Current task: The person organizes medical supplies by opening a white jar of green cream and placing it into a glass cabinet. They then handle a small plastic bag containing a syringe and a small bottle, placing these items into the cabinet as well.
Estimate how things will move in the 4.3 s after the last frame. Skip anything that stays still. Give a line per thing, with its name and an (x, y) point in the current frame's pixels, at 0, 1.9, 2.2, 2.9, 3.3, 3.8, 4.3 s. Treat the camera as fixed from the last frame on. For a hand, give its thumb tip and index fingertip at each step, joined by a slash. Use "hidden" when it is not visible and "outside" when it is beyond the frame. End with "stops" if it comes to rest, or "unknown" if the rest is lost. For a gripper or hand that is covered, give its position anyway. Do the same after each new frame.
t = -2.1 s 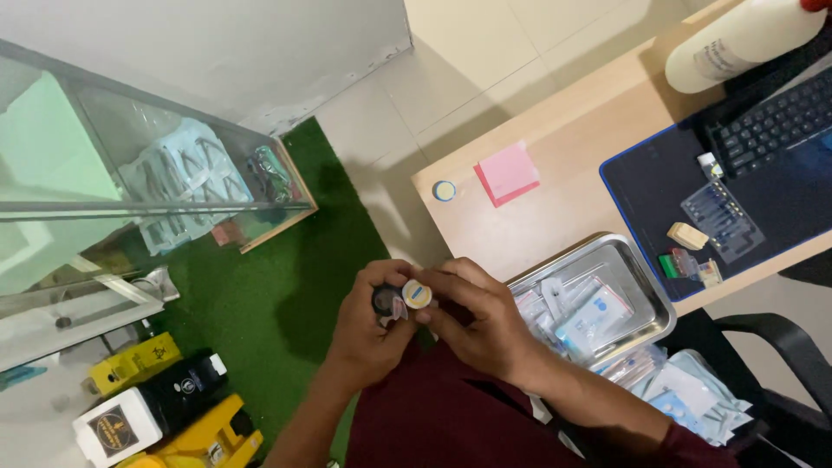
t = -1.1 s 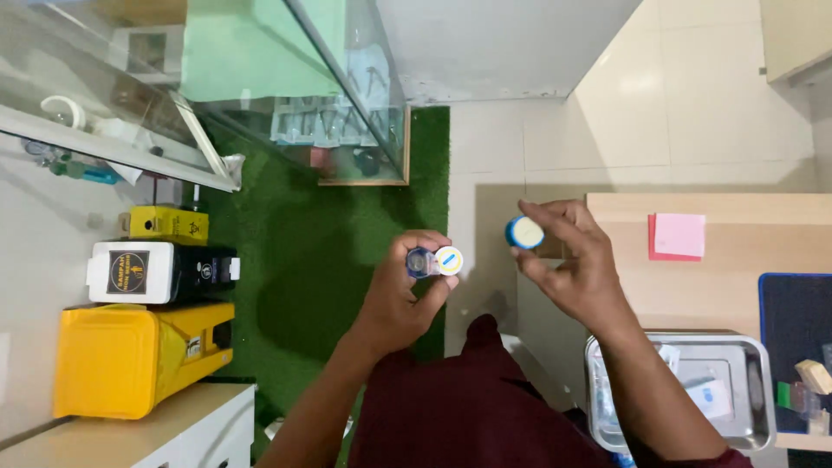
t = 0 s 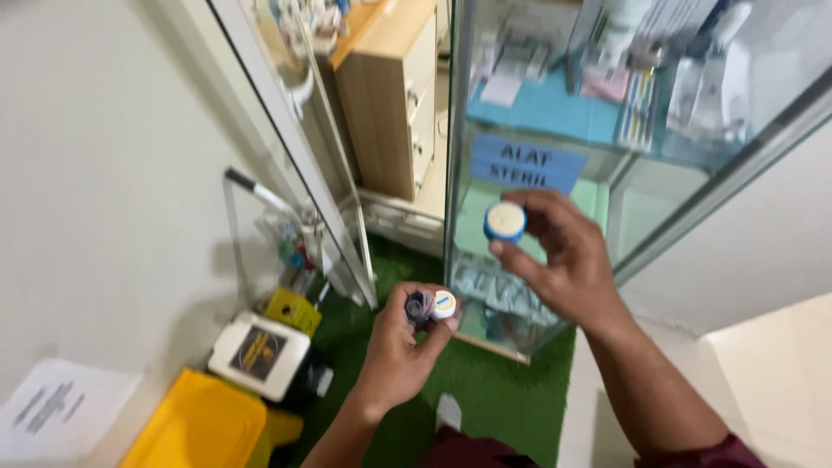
blue jar with cream lid: (506, 221) hidden (805, 252) (577, 96) (584, 80) (507, 73) (465, 81)
small white jar with yellow and blue label: (443, 306) (407, 255) (468, 227) (534, 120) (513, 117) (486, 131) (483, 134)
small dark bottle in plastic wrap: (417, 307) (387, 248) (447, 220) (509, 118) (490, 116) (466, 130) (464, 134)
glass cabinet door with blue sign: (523, 202) hidden (686, 214) stops
left hand: (453, 318)/(435, 295) (406, 270)/(405, 249) (469, 241)/(467, 219) (540, 137)/(529, 114) (518, 132)/(506, 111) (492, 142)/(480, 128) (487, 145)/(478, 131)

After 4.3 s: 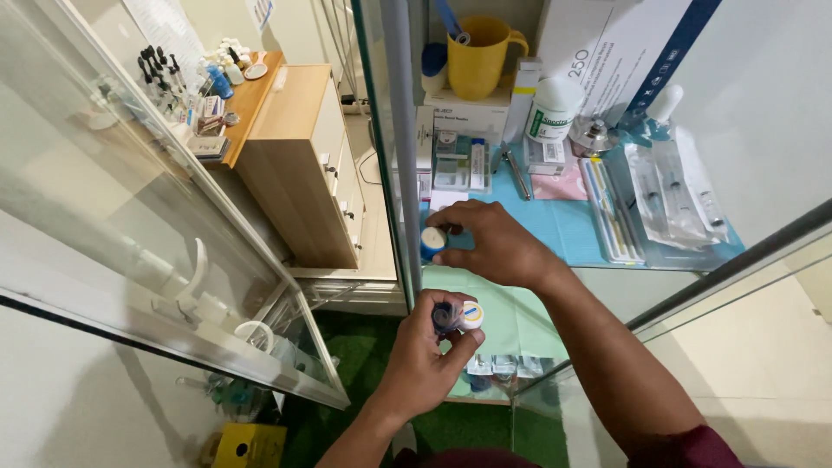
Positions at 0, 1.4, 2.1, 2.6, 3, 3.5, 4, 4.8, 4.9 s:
blue jar with cream lid: (433, 242) (459, 254) stops
small white jar with yellow and blue label: (471, 315) (486, 281) (486, 292) (483, 292) (486, 291) (478, 286) (445, 226) (461, 232) (461, 232)
small dark bottle in plastic wrap: (446, 317) (457, 293) (456, 303) (454, 303) (455, 302) (447, 300) (443, 309) (475, 294) (475, 293)
left hand: (480, 334)/(463, 310) (497, 297)/(472, 276) (496, 308)/(470, 290) (494, 309)/(468, 289) (495, 309)/(469, 288) (487, 304)/(459, 286) (481, 313)/(458, 293) (485, 310)/(454, 267) (482, 311)/(454, 265)
right hand: (440, 262)/(430, 224) (497, 282)/(493, 258) (484, 242)/(483, 219) (477, 241)/(471, 219) (485, 242)/(480, 221) (485, 310)/(481, 282) (455, 235)/(451, 221) (487, 320)/(484, 274) (486, 319)/(483, 274)

